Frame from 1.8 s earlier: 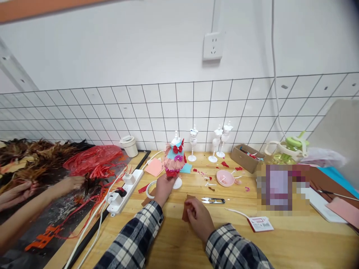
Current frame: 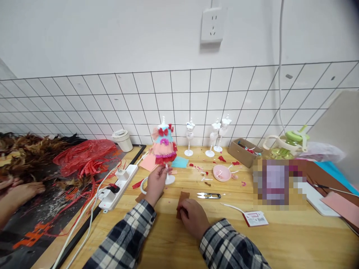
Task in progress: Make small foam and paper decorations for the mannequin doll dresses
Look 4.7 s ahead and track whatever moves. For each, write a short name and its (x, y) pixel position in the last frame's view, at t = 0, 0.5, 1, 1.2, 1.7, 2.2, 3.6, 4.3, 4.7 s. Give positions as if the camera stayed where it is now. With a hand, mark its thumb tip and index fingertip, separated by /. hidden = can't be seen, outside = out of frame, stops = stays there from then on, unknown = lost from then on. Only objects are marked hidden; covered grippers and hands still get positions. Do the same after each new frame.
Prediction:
mannequin in colorful ruffled dress: (165, 149) (165, 132) (174, 133) stops
white mannequin with blue specks: (190, 136) (190, 136) (190, 136) (190, 136) (190, 136) (191, 137) (200, 158) stops
light blue paper sheet: (180, 162) (180, 162) (180, 162) (180, 162) (180, 162) (180, 162) (172, 196) (139, 187) (141, 186)
white tape roll: (148, 185) (148, 185) hidden hidden hidden hidden hidden (155, 197) (160, 186)
small brown foam strip: (182, 204) (182, 204) (182, 204) (182, 204) (182, 204) (182, 204) (180, 204) (180, 180) (180, 180)
left hand: (168, 168)/(169, 168) (170, 144)/(171, 145) (174, 145)/(174, 145) (175, 145)/(174, 145) (182, 154)/(181, 148) (192, 153)/(192, 152) (174, 191)/(176, 184) (133, 184)/(132, 183) (136, 185)/(135, 183)
right hand: (185, 212)/(179, 211) (184, 208)/(178, 208) (181, 208)/(177, 206) (181, 208)/(177, 206) (181, 207)/(177, 206) (182, 206)/(178, 205) (181, 216)/(177, 216) (166, 204)/(160, 198) (170, 200)/(165, 189)

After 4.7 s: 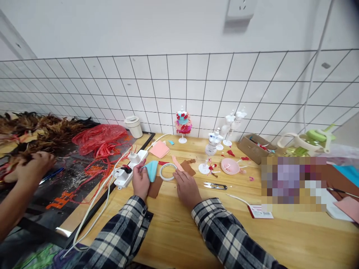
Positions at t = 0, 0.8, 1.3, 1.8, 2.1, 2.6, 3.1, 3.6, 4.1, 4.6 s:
light blue paper sheet: (151, 170) (197, 183) (191, 191) (188, 190) (186, 192) (185, 196) (185, 195) (187, 194) (188, 194) (191, 195)
left hand: (147, 168)/(146, 167) (179, 184)/(179, 183) (186, 191)/(184, 180) (181, 187)/(180, 187) (179, 189)/(182, 189) (176, 206)/(182, 207) (178, 206)/(181, 206) (178, 199)/(174, 201) (179, 205)/(182, 198) (191, 203)/(189, 198)
right hand: (177, 186)/(173, 175) (203, 186)/(204, 184) (197, 194)/(196, 186) (195, 200)/(202, 171) (191, 201)/(190, 182) (202, 207)/(198, 205) (201, 207)/(199, 207) (200, 201)/(203, 204) (200, 202)/(204, 205) (210, 192)/(208, 194)

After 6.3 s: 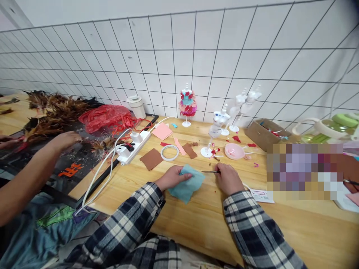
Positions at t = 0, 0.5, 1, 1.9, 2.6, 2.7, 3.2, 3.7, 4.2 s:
light blue paper sheet: (186, 184) (189, 181) (187, 183) (184, 175) (183, 170) (183, 167) (193, 171) (192, 171) (193, 181)
black thread snips: (214, 172) (211, 170) (210, 170) (202, 178) (201, 175) (200, 176) (209, 175) (205, 183) (204, 181)
left hand: (192, 176)/(192, 179) (199, 169)/(198, 173) (196, 179)/(197, 179) (190, 174)/(190, 172) (189, 167)/(189, 166) (187, 161)/(189, 160) (195, 171)/(198, 165) (193, 174)/(197, 165) (189, 189)/(192, 180)
right hand: (216, 173)/(215, 172) (203, 171)/(204, 169) (202, 170)/(203, 172) (202, 173)/(199, 184) (201, 174)/(197, 181) (198, 177)/(196, 180) (199, 178)/(201, 179) (205, 183)/(198, 170) (206, 184)/(199, 181)

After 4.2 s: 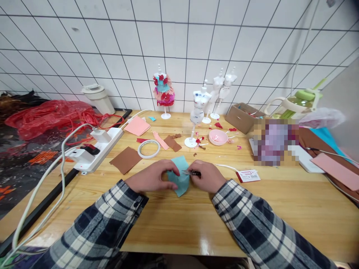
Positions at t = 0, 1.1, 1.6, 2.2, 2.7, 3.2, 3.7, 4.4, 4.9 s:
light blue paper sheet: (179, 176) (183, 165) (183, 167) (186, 167) (185, 166) (184, 167) (185, 169) (185, 168) (183, 170)
black thread snips: (192, 173) (190, 170) (190, 169) (196, 165) (191, 170) (193, 167) (193, 169) (190, 169) (193, 166)
left hand: (176, 185)/(178, 175) (176, 170)/(172, 171) (181, 185)/(176, 182) (180, 178)/(180, 179) (180, 175)/(180, 174) (177, 173)/(181, 168) (180, 176)/(180, 176) (178, 173)/(178, 174) (176, 170)/(179, 166)
right hand: (195, 176)/(187, 174) (188, 173)/(188, 169) (188, 171)/(187, 169) (194, 172)/(193, 162) (189, 177)/(187, 174) (191, 172)/(190, 173) (189, 173)/(189, 172) (186, 178)/(187, 170) (190, 172)/(188, 167)

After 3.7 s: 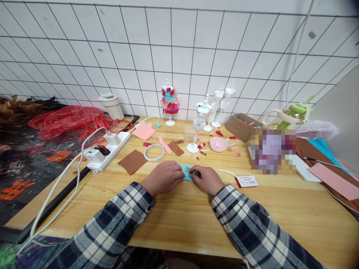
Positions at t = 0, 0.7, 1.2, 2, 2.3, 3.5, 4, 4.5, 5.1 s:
light blue paper sheet: (187, 172) (187, 171) (185, 173) (188, 173) (189, 173) (183, 162) (183, 163) (180, 163) (173, 156)
black thread snips: (194, 172) (192, 172) (194, 169) (198, 167) (193, 171) (198, 165) (200, 163) (200, 162) (189, 165)
left hand: (182, 178)/(182, 177) (180, 175)/(181, 176) (179, 173)/(182, 169) (184, 177)/(184, 177) (183, 175)/(185, 175) (188, 168)/(186, 170) (189, 171)/(188, 169) (187, 167)/(184, 165) (181, 160)/(178, 158)
right hand: (191, 176)/(190, 175) (188, 180)/(189, 173) (192, 175)/(190, 170) (193, 172)/(193, 169) (190, 179)/(191, 173) (192, 166)/(193, 169) (189, 171)/(192, 166) (190, 169)/(193, 164) (190, 165)/(188, 173)

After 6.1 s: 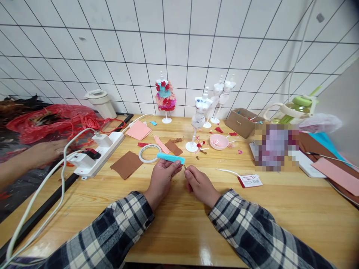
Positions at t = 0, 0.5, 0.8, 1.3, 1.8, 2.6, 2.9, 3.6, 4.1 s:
left hand: (180, 162)/(176, 160) (183, 164)/(178, 161) (182, 163)/(177, 161) (183, 163)/(180, 162) (178, 162)/(175, 160) (181, 168)/(179, 161) stops
right hand: (185, 171)/(187, 180) (185, 171)/(186, 179) (185, 171)/(187, 180) (186, 171)/(188, 180) (186, 172)/(189, 182) (185, 174)/(191, 185) (184, 174)/(192, 186) (187, 172)/(189, 185) (186, 171)/(189, 184)

